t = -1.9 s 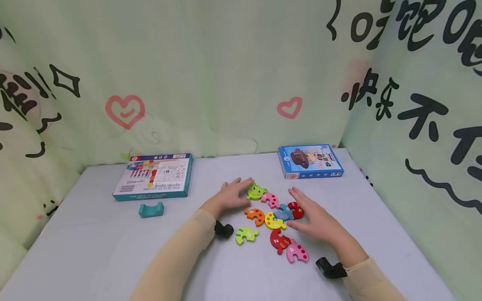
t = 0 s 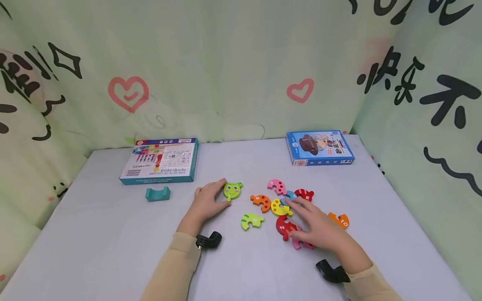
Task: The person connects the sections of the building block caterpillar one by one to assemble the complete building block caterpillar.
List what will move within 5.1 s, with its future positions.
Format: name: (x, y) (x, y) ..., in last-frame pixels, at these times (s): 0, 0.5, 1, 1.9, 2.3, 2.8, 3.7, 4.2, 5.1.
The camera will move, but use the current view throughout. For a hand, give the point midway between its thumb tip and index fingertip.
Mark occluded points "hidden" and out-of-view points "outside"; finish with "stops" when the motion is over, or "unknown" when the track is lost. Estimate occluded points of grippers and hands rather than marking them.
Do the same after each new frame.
red number 2 block: (285, 227) (285, 227) (282, 226) (273, 224) (237, 207) (232, 205) stops
right hand: (291, 217) (289, 226) (288, 227) (280, 224) (245, 207) (240, 203) (242, 204) (245, 199) (274, 202)

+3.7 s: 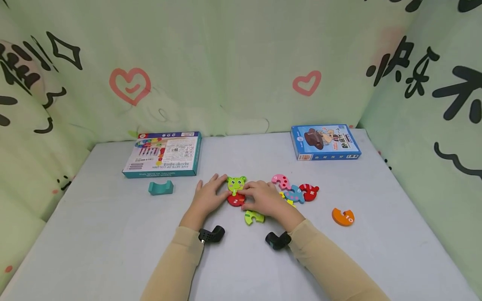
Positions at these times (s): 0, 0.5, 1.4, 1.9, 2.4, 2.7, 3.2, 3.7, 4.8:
orange dotted block: (265, 197) (265, 197) (265, 197) (266, 199) (267, 201) (267, 202) (267, 202) (250, 201) (245, 205)
right hand: (246, 199) (249, 194) (278, 197) (272, 197) (269, 201) (270, 201) (271, 201) (254, 199) (250, 204)

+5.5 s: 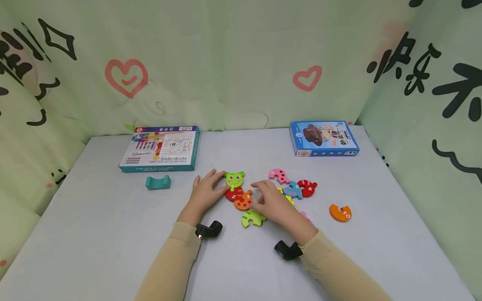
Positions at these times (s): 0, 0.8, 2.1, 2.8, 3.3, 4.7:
orange number 10 tail block: (340, 213) (340, 213) (340, 213) (333, 209) (330, 208) (336, 211)
right hand: (257, 195) (328, 191) (334, 210) (326, 205) (318, 204) (305, 219)

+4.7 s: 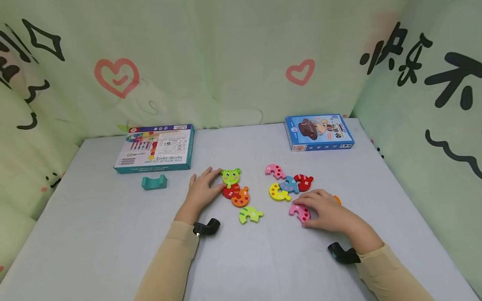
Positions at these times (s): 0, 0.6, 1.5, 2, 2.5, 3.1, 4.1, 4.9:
large pink dotted block: (300, 213) (255, 185) (249, 187) stops
right hand: (302, 213) (258, 186) (252, 187) (252, 186) (253, 187) (254, 188) (258, 214) (256, 211)

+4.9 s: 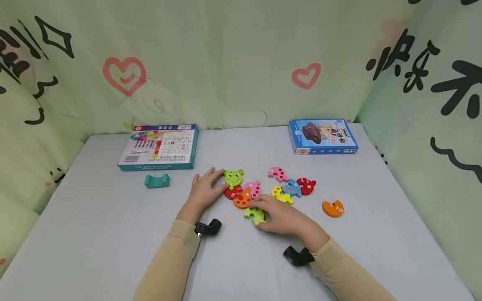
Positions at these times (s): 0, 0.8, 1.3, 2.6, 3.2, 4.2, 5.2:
green striped block: (255, 215) (261, 181) stops
blue caterpillar block: (291, 188) (291, 188) (291, 188) (292, 188) (292, 185) (271, 192) (270, 191)
yellow dotted block: (280, 195) (280, 195) (280, 195) (280, 195) (280, 195) (280, 195) (286, 206)
right hand: (258, 213) (266, 180) (266, 182) (298, 186) (295, 184) (275, 189) (288, 204)

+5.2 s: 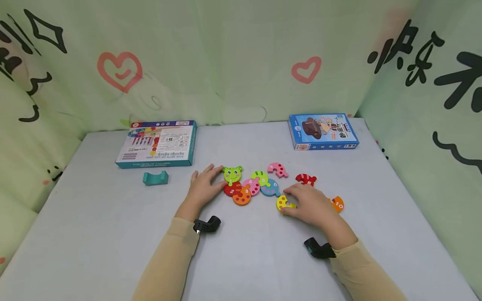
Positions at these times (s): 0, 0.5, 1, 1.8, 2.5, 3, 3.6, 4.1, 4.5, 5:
yellow dotted block: (285, 203) (290, 202) (291, 198) (281, 194) stops
red number 8 block: (306, 179) (306, 179) (306, 179) (306, 179) (306, 179) (305, 181) (305, 180) (305, 182) (293, 183) (288, 184)
right hand: (287, 201) (291, 199) (293, 196) (283, 192) (290, 187) (310, 180) (309, 180) (307, 183) (294, 183) (291, 184)

